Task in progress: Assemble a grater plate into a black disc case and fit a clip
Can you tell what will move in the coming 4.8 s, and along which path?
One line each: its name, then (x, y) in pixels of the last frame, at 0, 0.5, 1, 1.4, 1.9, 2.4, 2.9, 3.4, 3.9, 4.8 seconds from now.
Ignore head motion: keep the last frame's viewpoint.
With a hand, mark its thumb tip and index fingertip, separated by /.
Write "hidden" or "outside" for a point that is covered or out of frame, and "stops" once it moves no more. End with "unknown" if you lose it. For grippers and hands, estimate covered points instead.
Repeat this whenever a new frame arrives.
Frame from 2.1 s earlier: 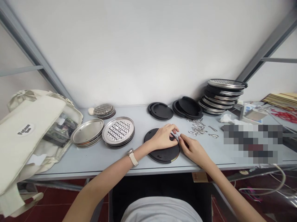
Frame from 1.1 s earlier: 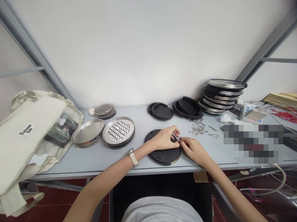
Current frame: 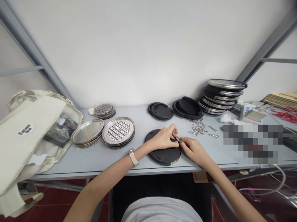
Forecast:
left hand: (178, 145)/(178, 135) (177, 144)/(176, 134) (177, 144)/(176, 135) (177, 144)/(176, 134) (177, 145)/(176, 133) (177, 145)/(177, 133) (178, 145)/(178, 135) (176, 144)/(172, 141) (175, 143)/(172, 143) (175, 144)/(170, 141)
right hand: (179, 141)/(183, 149) (179, 141)/(182, 148) (178, 139)/(183, 145) (177, 137)/(181, 145) (177, 138)/(177, 144) (177, 138)/(178, 145) (178, 139)/(178, 145) (178, 139)/(181, 146) (178, 139)/(179, 145) (177, 139)/(176, 145)

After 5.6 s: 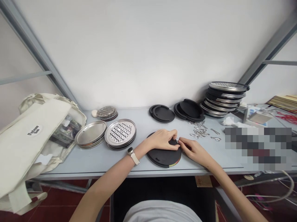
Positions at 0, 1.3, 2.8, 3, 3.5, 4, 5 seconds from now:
left hand: (178, 147)/(175, 140) (178, 149)/(175, 141) (177, 147)/(170, 143) stops

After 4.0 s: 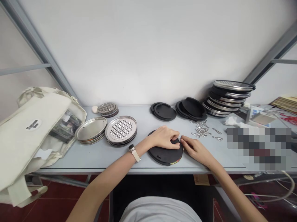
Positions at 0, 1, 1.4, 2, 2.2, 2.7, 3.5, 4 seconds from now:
right hand: (180, 141)/(185, 148) (180, 141)/(183, 148) (181, 142)/(185, 148) (181, 142)/(185, 147) (181, 140)/(182, 147) (181, 140)/(183, 146) (181, 140)/(181, 145) (181, 139)/(177, 144)

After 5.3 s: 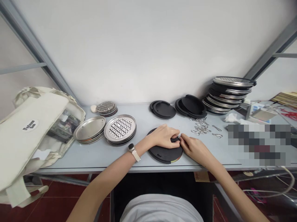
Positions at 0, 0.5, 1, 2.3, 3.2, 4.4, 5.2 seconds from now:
right hand: (181, 140)/(182, 144) (182, 141)/(183, 145) (183, 137)/(188, 144) (181, 139)/(183, 146) (181, 141)/(185, 147) stops

